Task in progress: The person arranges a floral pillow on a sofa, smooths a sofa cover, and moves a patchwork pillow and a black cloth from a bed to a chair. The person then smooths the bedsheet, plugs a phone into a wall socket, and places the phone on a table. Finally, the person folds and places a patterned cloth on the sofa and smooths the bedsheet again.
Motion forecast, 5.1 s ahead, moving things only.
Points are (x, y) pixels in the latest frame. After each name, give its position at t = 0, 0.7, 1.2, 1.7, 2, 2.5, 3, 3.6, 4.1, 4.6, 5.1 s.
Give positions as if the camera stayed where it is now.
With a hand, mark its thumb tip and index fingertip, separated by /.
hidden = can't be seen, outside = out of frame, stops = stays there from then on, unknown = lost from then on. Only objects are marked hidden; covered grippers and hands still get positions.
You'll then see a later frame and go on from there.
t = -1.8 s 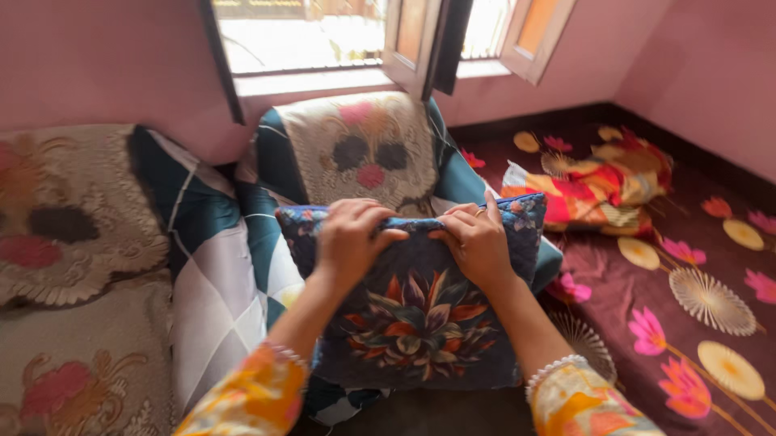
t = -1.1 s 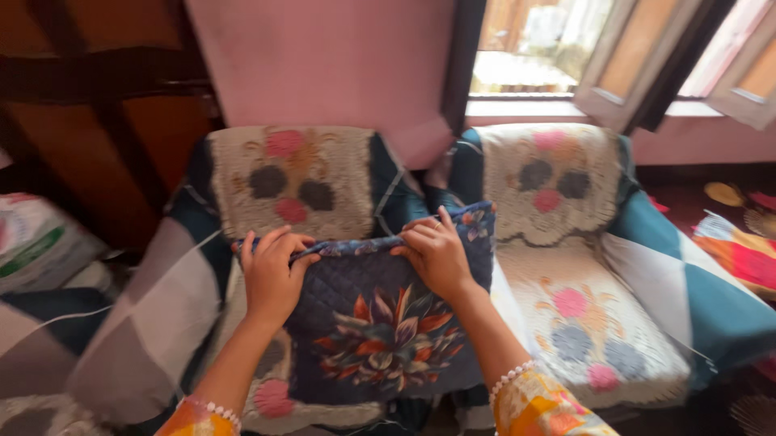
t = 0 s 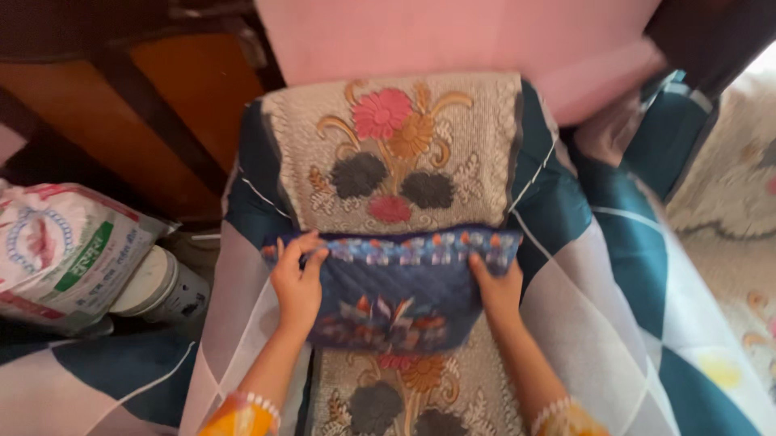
blue quilted floral cushion: (395, 293) (392, 252) (392, 235) (392, 235) (392, 235) (392, 235) (392, 235) (392, 235) hidden hidden hidden
left hand: (323, 249)/(317, 248) (347, 207)/(344, 210) (344, 256)/(341, 235) (355, 367)/(357, 347) outside outside outside outside outside outside (769, 335)/(702, 283)
right hand: (474, 259)/(487, 246) (468, 199)/(473, 193) (500, 253)/(522, 243) outside outside outside outside outside outside outside outside

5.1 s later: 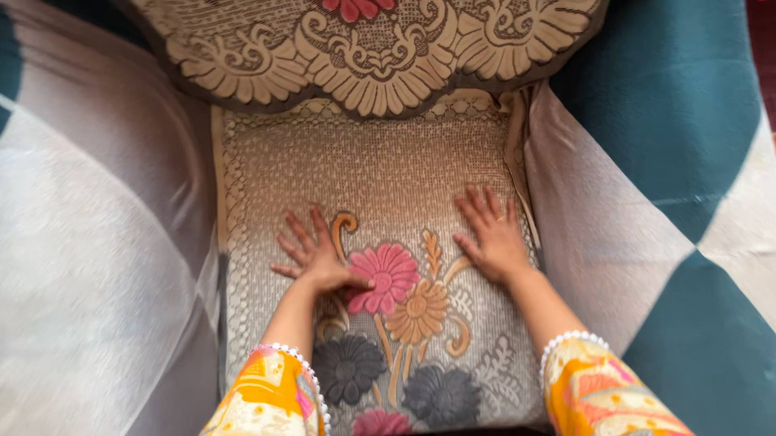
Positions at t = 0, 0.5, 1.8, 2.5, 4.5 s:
left hand: (373, 284)/(309, 206) (382, 270)/(305, 217) (320, 150)/(287, 123) (314, 140)/(287, 117) (347, 421)/(336, 379)
right hand: (455, 235)/(460, 196) (466, 152)/(480, 111) (457, 158)/(473, 116) (462, 154)/(470, 110) (461, 429)/(464, 370)

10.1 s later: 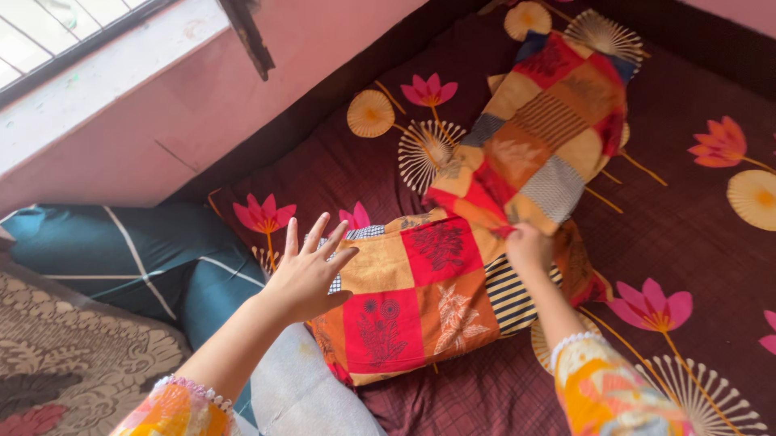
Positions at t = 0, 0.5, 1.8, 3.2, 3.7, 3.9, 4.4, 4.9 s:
patchwork pillow with blue inner showing: (540, 139) (458, 265) (485, 407) hidden hidden hidden hidden hidden
left hand: (348, 299)/(357, 246) (370, 252)/(365, 202) (388, 429)/(476, 384) unknown
right hand: (514, 231)/(510, 227) (354, 409)/(348, 391) (478, 418)/(514, 370) unknown

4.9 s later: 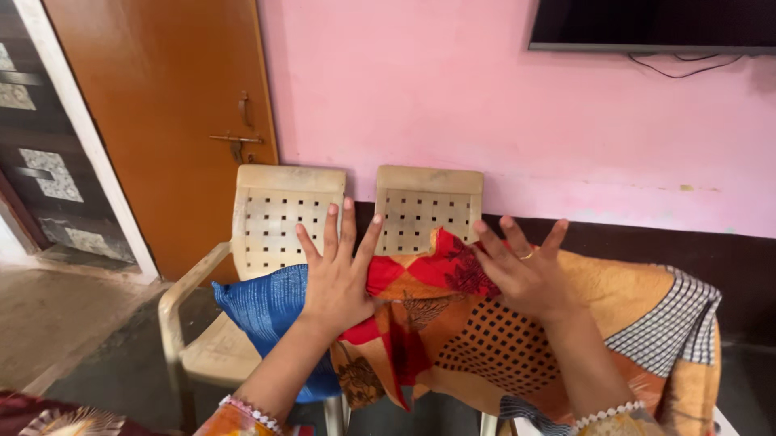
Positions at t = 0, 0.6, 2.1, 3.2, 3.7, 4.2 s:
patchwork pillow with blue inner showing: (467, 327) (434, 226) hidden hidden hidden hidden
left hand: (386, 297)/(376, 215) (380, 206)/(380, 157) unknown
right hand: (490, 257)/(479, 244) (440, 197)/(440, 190) outside unknown

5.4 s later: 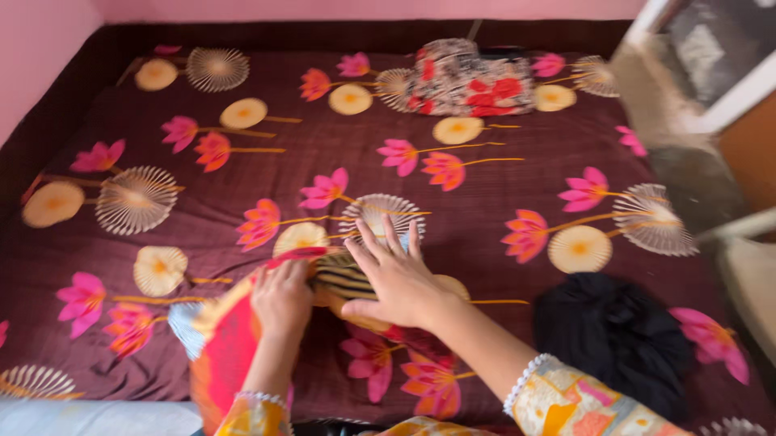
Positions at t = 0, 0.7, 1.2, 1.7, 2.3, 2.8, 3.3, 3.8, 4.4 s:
red and orange patchwork pillow: (297, 315) outside hidden hidden hidden outside outside stops
left hand: (298, 276)/(303, 266) outside outside unknown
right hand: (352, 309)/(355, 239) outside outside unknown

